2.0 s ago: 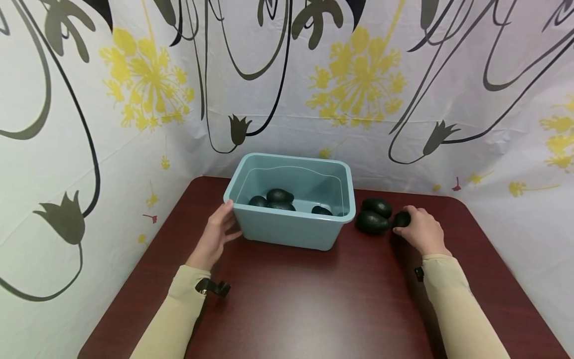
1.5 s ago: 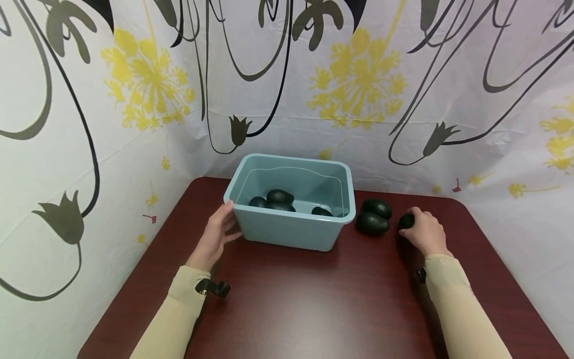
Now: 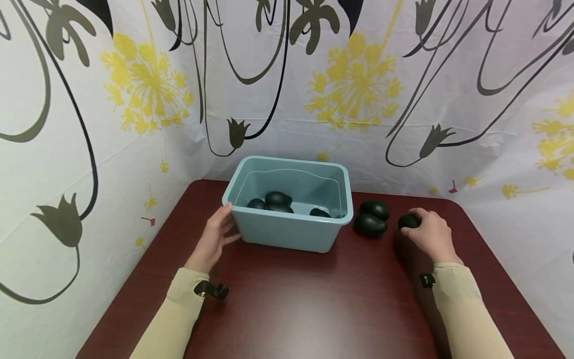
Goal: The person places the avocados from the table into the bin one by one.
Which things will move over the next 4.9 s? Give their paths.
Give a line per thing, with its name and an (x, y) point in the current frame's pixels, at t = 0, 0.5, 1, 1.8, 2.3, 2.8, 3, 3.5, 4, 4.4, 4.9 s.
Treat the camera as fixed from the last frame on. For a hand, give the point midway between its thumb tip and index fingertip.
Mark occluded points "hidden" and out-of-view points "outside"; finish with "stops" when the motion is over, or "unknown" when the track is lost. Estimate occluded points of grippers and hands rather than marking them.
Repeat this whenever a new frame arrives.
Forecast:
dark green avocado: (411, 221) (412, 218) (409, 218) (406, 212) (404, 207) (401, 200) (397, 197) (388, 193) (377, 186) (364, 182) (349, 179)
right hand: (411, 220) (413, 216) (410, 215) (407, 208) (405, 202) (400, 196) (397, 194) (387, 189) (376, 183) (361, 179) (346, 178)

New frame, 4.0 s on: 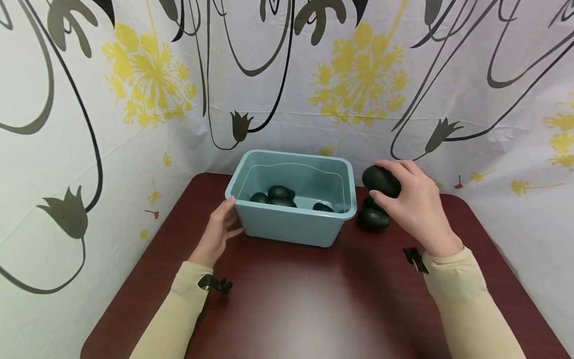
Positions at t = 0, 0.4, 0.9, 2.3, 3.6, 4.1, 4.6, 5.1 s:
dark green avocado: (382, 182) (369, 177) (353, 174) (331, 185) hidden hidden hidden hidden
right hand: (381, 178) (366, 174) (350, 172) (328, 185) (336, 183) (348, 179) (364, 177) (381, 182)

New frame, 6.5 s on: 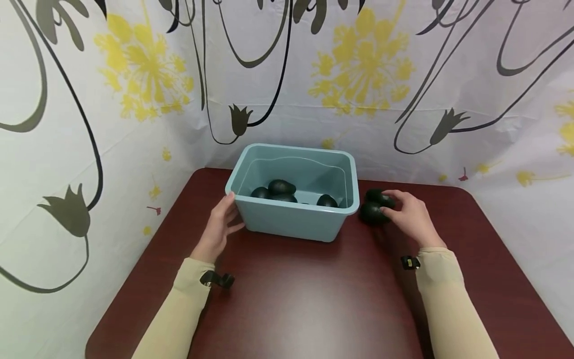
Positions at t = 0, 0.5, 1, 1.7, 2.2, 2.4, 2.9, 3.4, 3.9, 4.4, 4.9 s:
right hand: (387, 200) (384, 207) (380, 210) (374, 213) (373, 213) (373, 214) (375, 214) (377, 213) (379, 211) (380, 209) (384, 206)

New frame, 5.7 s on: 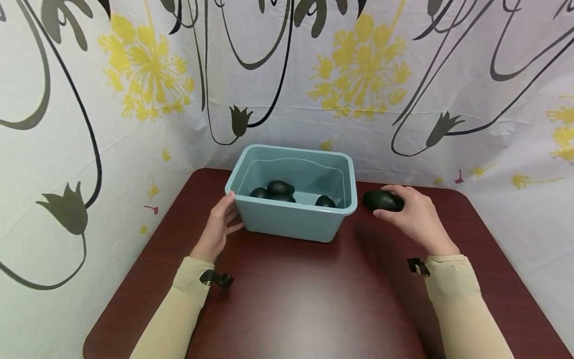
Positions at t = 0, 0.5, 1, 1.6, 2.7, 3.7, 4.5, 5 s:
dark green avocado: (384, 202) (388, 199) (387, 193) (383, 186) (363, 162) (338, 151) (318, 156) (313, 163)
right hand: (384, 201) (385, 195) (384, 190) (381, 184) (360, 160) (338, 150) (317, 156) (313, 165)

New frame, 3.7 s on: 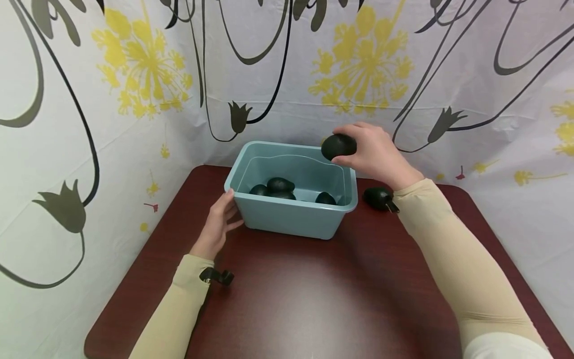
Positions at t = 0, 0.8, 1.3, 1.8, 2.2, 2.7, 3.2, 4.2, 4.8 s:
dark green avocado: (339, 148) (318, 152) (313, 160) (312, 164) (306, 188) stops
right hand: (339, 147) (317, 152) (313, 162) (312, 165) (312, 165) (321, 157) (332, 153) (359, 152) (370, 158)

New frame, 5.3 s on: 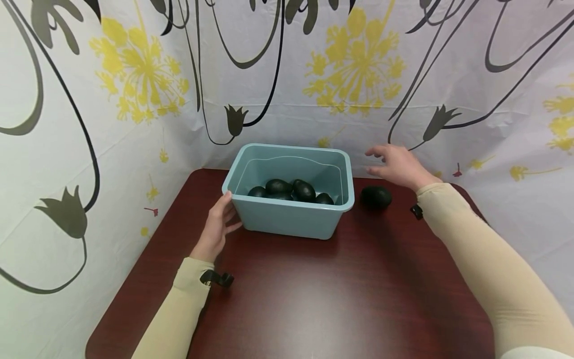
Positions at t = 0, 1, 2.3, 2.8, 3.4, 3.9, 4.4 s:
right hand: (372, 162) (378, 183) (379, 193) (377, 195) (381, 194) (382, 194) (381, 190)

